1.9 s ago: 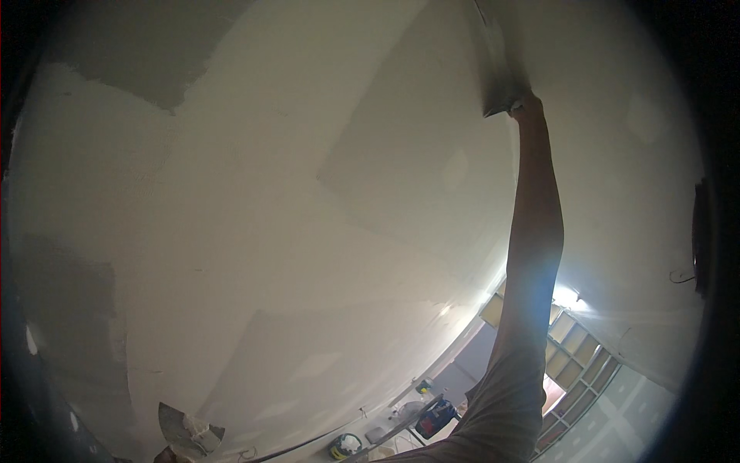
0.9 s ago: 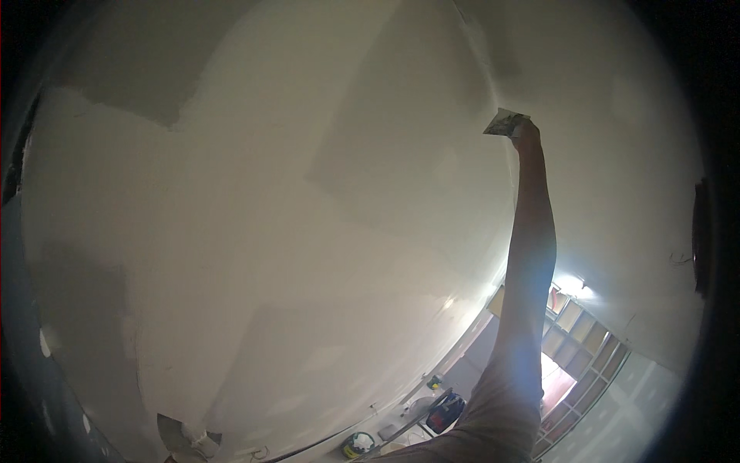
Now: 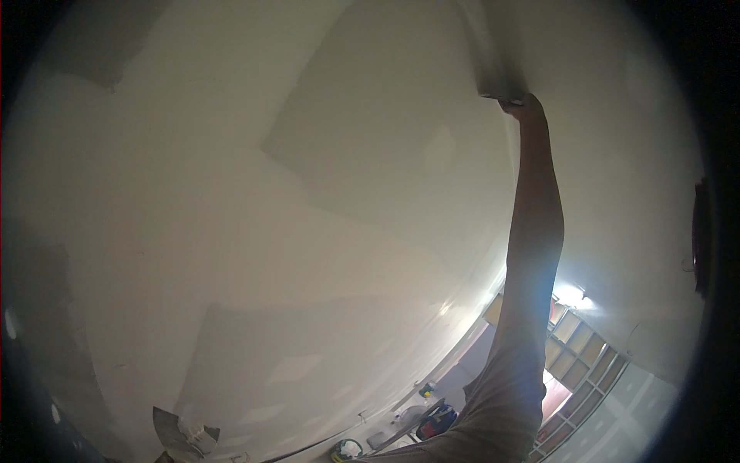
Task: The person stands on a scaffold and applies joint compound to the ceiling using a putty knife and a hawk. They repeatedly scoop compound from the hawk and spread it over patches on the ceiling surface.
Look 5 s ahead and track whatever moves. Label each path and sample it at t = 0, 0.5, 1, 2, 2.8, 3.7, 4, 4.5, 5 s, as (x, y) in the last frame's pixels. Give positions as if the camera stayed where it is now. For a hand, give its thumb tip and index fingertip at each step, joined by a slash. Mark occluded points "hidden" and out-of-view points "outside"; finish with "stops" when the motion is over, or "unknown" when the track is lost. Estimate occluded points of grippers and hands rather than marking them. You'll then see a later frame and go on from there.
putty knife with yellow-black handle: (183, 439) (164, 436) (157, 438) (173, 433) (163, 434) (153, 441) (149, 445) (153, 444) (159, 442)
flat rectangular metal scraper: (501, 98) (491, 38) (500, 77) (503, 107) (491, 84) (485, 24) outside (464, 62) (477, 48)
left hand: (181, 460)/outside (164, 459)/outside outside (174, 460)/(175, 458) (165, 462)/(166, 460) outside outside outside outside
right hand: (518, 82)/(512, 82) (504, 26)/(494, 27) (504, 62)/(500, 62) (516, 92)/(513, 93) (515, 62)/(510, 67) outside/(492, 3) outside (490, 75)/(497, 69) (503, 38)/(498, 38)

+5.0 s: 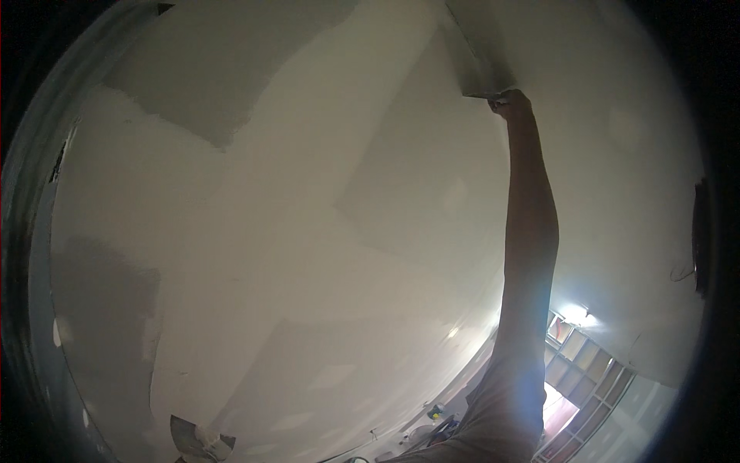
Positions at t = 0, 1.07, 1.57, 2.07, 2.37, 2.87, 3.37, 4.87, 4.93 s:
putty knife with yellow-black handle: (200, 444) (192, 440) (171, 389) (241, 412) (240, 409) (303, 355) (302, 361) (285, 360) (285, 377)
flat rectangular metal scraper: (484, 95) (452, 9) (264, 391) (330, 401) (343, 398) (347, 402) (342, 400) (353, 404) (365, 399)
left hand: outside (190, 462)/outside (167, 419)/(173, 416) (237, 434)/(235, 433) (241, 429)/(233, 415) (298, 383)/(299, 373) (294, 385)/(295, 382) (272, 375)/(271, 377) (264, 390)/(264, 394)
right hand: (508, 86)/(503, 84) (478, 18)/(467, 13) (273, 414)/(245, 424) (334, 424)/(315, 415) (350, 413)/(337, 400) (361, 410)/(355, 398) (346, 408)/(346, 395) (364, 412)/(358, 401) (367, 414)/(365, 403)

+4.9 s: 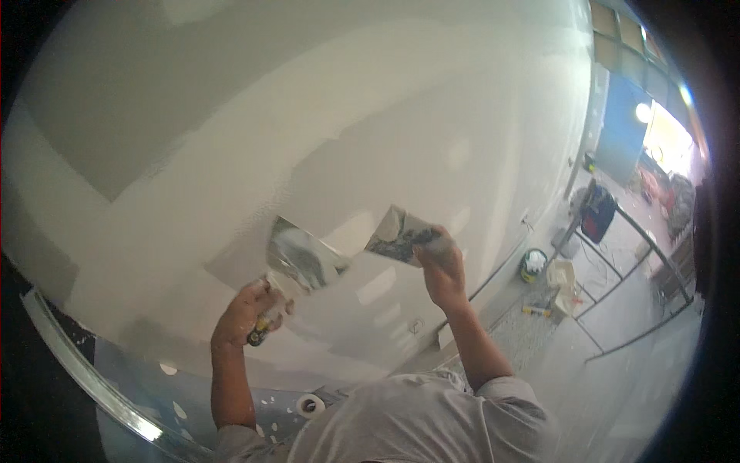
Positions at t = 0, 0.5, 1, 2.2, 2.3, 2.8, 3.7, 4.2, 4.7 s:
putty knife with yellow-black handle: (298, 265) (307, 288) (251, 314) (317, 322) (329, 301) (343, 336) (356, 331) (351, 318) (349, 313)
flat rectangular metal scraper: (401, 236) (347, 273) (383, 177) hidden hidden hidden hidden hidden hidden
left hand: (279, 293)/(289, 293) (290, 312)/(307, 305) (244, 346)/(255, 324) (314, 345)/(325, 344) (320, 329)/(331, 329) (339, 351)/(348, 348) (354, 350)/(365, 351) (347, 340)/(360, 344) (342, 337)/(354, 342)
right hand: (412, 255)/(404, 242) (382, 279)/(341, 286) (404, 194)/(369, 177) unknown

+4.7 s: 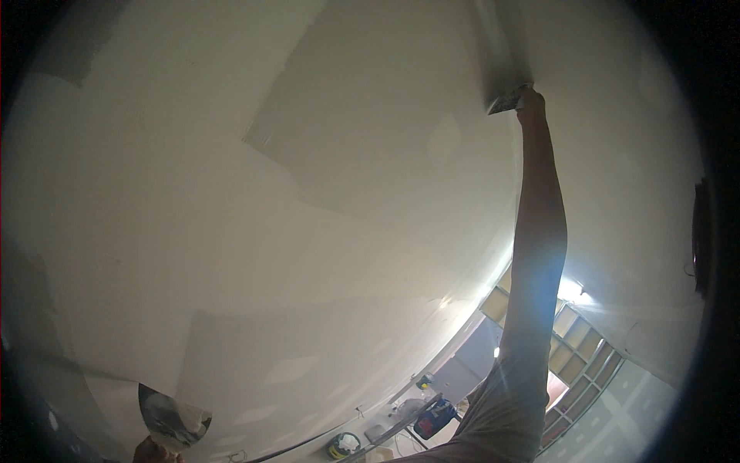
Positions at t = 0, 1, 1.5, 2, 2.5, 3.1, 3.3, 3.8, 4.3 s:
putty knife with yellow-black handle: (173, 424) (178, 425) (183, 425) (185, 424) (176, 426) (183, 424) (181, 423) (140, 362) (132, 366)
flat rectangular metal scraper: (508, 101) (523, 78) (489, 49) (495, 42) (494, 79) (473, 42) (461, 10) (302, 300) (182, 366)
left hand: (159, 444)/(170, 454) (164, 444)/(176, 456) (172, 444)/(181, 454) (172, 443)/(181, 453) (167, 444)/(178, 453) (170, 442)/(182, 455) (167, 440)/(180, 454) (145, 403)/(150, 386) (140, 391)/(142, 392)
right hand: (519, 80)/(516, 84) (520, 64)/(524, 60) (499, 30)/(507, 35) (497, 16)/(499, 15) (506, 84)/(509, 77) (487, 26)/(492, 20) (479, 12)/(483, 5) (335, 298)/(327, 276) (216, 377)/(184, 364)

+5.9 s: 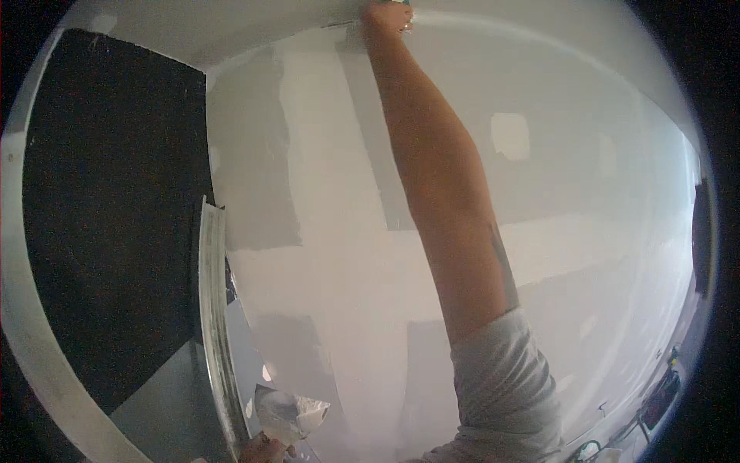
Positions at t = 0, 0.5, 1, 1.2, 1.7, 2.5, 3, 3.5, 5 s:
putty knife with yellow-black handle: (287, 419) (285, 424) (284, 428) (280, 426) (277, 430) (267, 428) (279, 399) (256, 397) (300, 390)
flat rectangular metal scraper: (399, 7) (328, 17) hidden hidden hidden (317, 32) (315, 330) (345, 380) (358, 401)
left hand: (273, 438)/(282, 450) (276, 446)/(280, 452) (276, 452)/(281, 454) (276, 447)/(282, 448) (272, 442)/(275, 441) (265, 437)/(268, 434) (262, 425)/(277, 419) (251, 428)/(257, 420) (305, 410)/(306, 408)
right hand: (380, 6)/(399, 9) (303, 28)/(334, 24) (392, 5)/(420, 16) (380, 2)/(422, 11) (388, 24)/(422, 8) (311, 48)/(331, 15) (327, 346)/(322, 339) (350, 393)/(340, 383) (361, 409)/(354, 396)

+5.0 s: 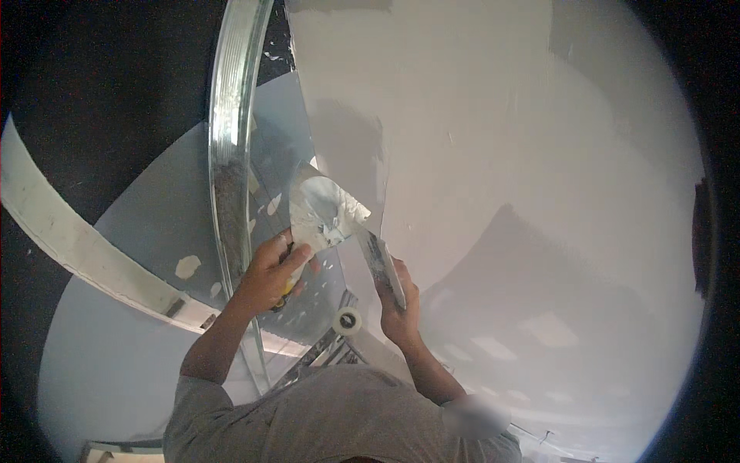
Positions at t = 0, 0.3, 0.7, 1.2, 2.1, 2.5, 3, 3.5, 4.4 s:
putty knife with yellow-black handle: (320, 215) (326, 220) (288, 213) (236, 229) (221, 228) (223, 222) (227, 229) (222, 231) (243, 226)
flat rectangular metal scraper: (383, 266) (380, 269) (408, 226) hidden hidden hidden hidden hidden hidden
left hand: (307, 245)/(316, 241) (319, 251)/(327, 247) (265, 245)/(278, 234) (213, 250)/(226, 242) (198, 255)/(205, 259) (196, 253)/(203, 247) (197, 256)/(206, 247) (194, 261)/(204, 252) (226, 262)/(242, 252)
right hand: (379, 278)/(383, 256) (375, 288)/(377, 266) (401, 261)/(405, 225) unknown

